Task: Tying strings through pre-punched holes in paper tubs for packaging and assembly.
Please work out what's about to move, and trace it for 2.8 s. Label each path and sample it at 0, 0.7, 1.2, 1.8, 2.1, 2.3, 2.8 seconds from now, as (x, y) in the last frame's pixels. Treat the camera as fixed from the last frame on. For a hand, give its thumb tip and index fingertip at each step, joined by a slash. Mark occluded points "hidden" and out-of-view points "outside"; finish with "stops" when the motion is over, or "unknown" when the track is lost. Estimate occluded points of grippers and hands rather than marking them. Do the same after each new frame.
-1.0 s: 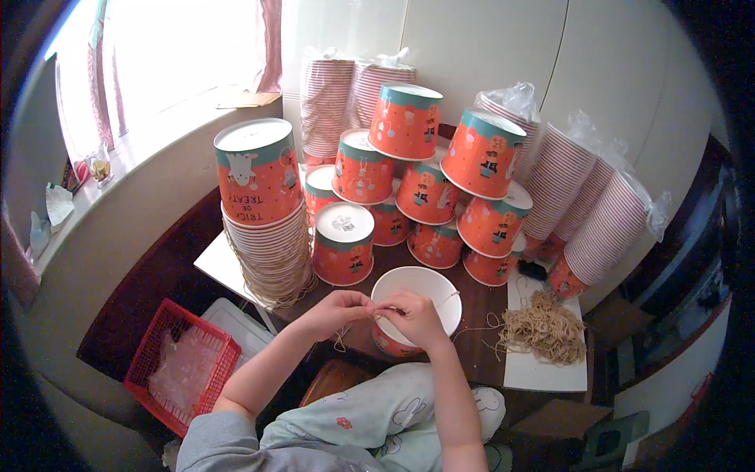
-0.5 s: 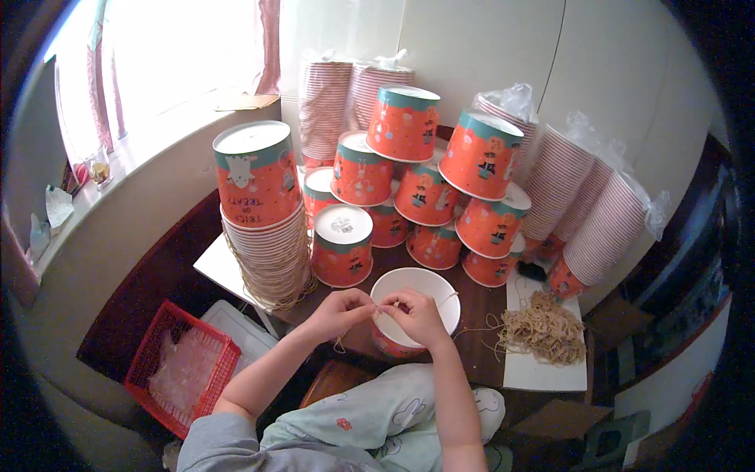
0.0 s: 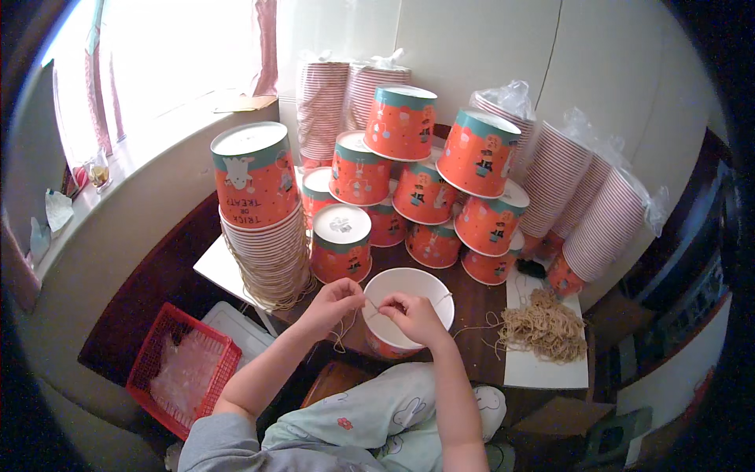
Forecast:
thin beige twine string: (352, 322) (375, 306) (377, 308) (380, 309) (386, 307) stops
left hand: (362, 297)/(362, 296) (374, 304)/(374, 304) (372, 301)/(371, 302) (372, 307)/(372, 305) (381, 310)/(378, 301) (378, 310)/(374, 304) (365, 326)/(364, 321)
right hand: (383, 310)/(383, 307) (385, 304)/(386, 302) (387, 305)/(389, 304) (388, 306)/(391, 299) (388, 306)/(392, 296) (387, 305)/(394, 295) (412, 290)/(430, 284)

